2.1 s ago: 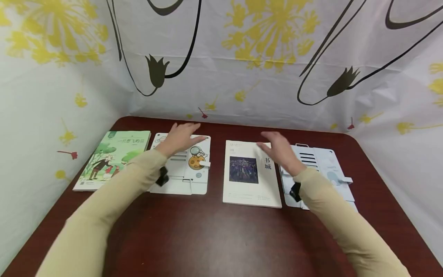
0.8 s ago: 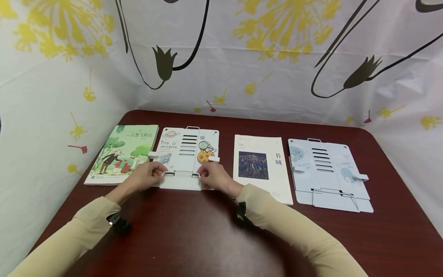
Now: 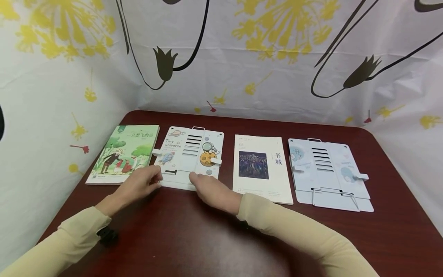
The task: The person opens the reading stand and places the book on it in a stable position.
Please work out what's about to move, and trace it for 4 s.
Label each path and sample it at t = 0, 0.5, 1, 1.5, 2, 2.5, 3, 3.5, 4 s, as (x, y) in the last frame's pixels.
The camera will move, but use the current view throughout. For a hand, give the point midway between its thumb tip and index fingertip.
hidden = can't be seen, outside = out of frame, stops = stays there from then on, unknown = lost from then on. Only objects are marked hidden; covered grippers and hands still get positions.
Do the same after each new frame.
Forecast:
left hand: (164, 184) (165, 185) (162, 143) (166, 140) (167, 141) (166, 136) (164, 135) (161, 125) (178, 103)
right hand: (200, 185) (200, 186) (224, 152) stops

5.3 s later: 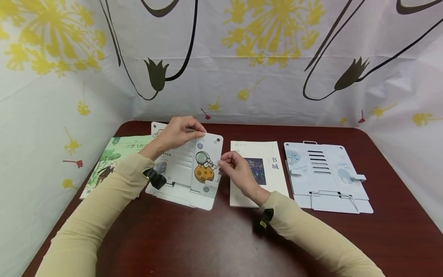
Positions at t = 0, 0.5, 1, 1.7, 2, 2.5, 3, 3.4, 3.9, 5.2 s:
white reading stand with astronaut print: (183, 164) (182, 167) (182, 172) (179, 176) (181, 177) (179, 181) (176, 184) (171, 186) (166, 187) (170, 187)
left hand: (208, 134) (205, 143) (201, 154) (195, 162) (195, 161) (189, 161) (183, 165) (175, 166) (172, 168) (178, 168)
right hand: (225, 161) (227, 146) (224, 150) (231, 153) (234, 155) (235, 160) (222, 176) (216, 186) (204, 193) (202, 200)

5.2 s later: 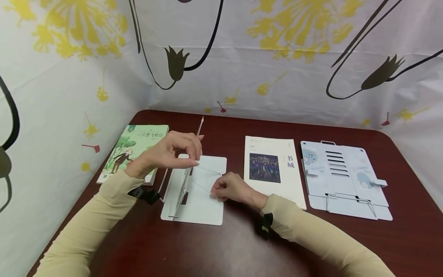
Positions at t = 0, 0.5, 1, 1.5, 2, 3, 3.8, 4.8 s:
white reading stand with astronaut print: (188, 181) (190, 181) (193, 181) (193, 181) (196, 172) (199, 166) (193, 149) (194, 150)
left hand: (198, 164) (203, 166) (211, 169) (213, 170) (211, 135) (201, 129) (166, 136) (164, 139)
right hand: (216, 195) (216, 196) (216, 195) (215, 196) (215, 202) (207, 195) (233, 145) (234, 146)

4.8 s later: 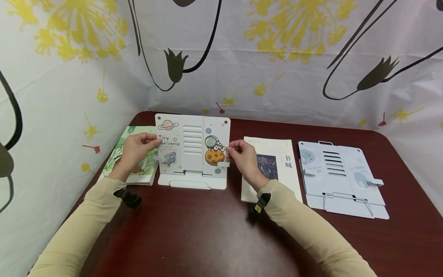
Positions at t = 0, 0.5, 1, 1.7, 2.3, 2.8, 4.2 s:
white reading stand with astronaut print: (192, 150) (229, 148) stops
green illustrated book: (141, 162) (141, 162) (131, 152) (128, 158) (116, 155) (126, 123) (188, 132)
left hand: (164, 139) (119, 143) (117, 151) (107, 161) (93, 164) (102, 131) (165, 140)
right hand: (232, 146) (179, 183) (147, 175) (149, 178) (143, 178) (170, 154) (223, 155)

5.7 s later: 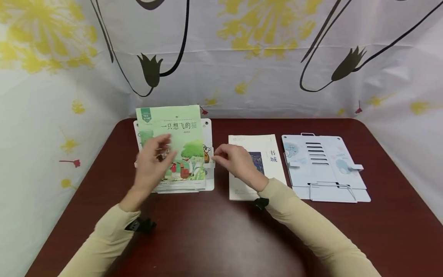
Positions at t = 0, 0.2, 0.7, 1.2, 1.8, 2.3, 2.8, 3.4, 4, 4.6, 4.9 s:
left hand: (179, 145) (225, 158) (287, 180) (314, 189) (316, 190) (319, 193) (313, 182) (288, 154) (290, 156) (294, 154) (297, 152)
right hand: (219, 158) (248, 157) (348, 175) (356, 192) (358, 194) (363, 200) (370, 184) (363, 160) (357, 161) (363, 161) (371, 163)

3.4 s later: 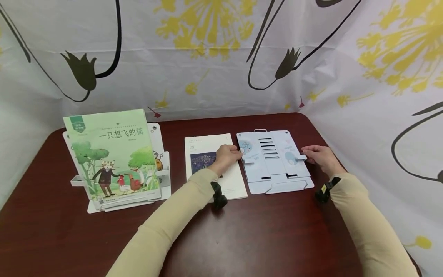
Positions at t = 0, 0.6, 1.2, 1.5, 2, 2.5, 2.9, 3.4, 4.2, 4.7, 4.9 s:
light blue reading stand: (273, 161) (272, 161) (275, 158) (278, 156) (285, 157) (288, 157) (288, 159) (290, 165) (292, 173) (283, 181) (278, 181)
left hand: (244, 151) (246, 153) (248, 151) (250, 148) (255, 145) (259, 134) (298, 121) (320, 140) (319, 156) (308, 168) (303, 170)
right hand: (307, 150) (303, 151) (307, 151) (313, 151) (323, 160) (327, 169) (325, 174) (323, 181) (343, 174) (326, 171) (322, 173)

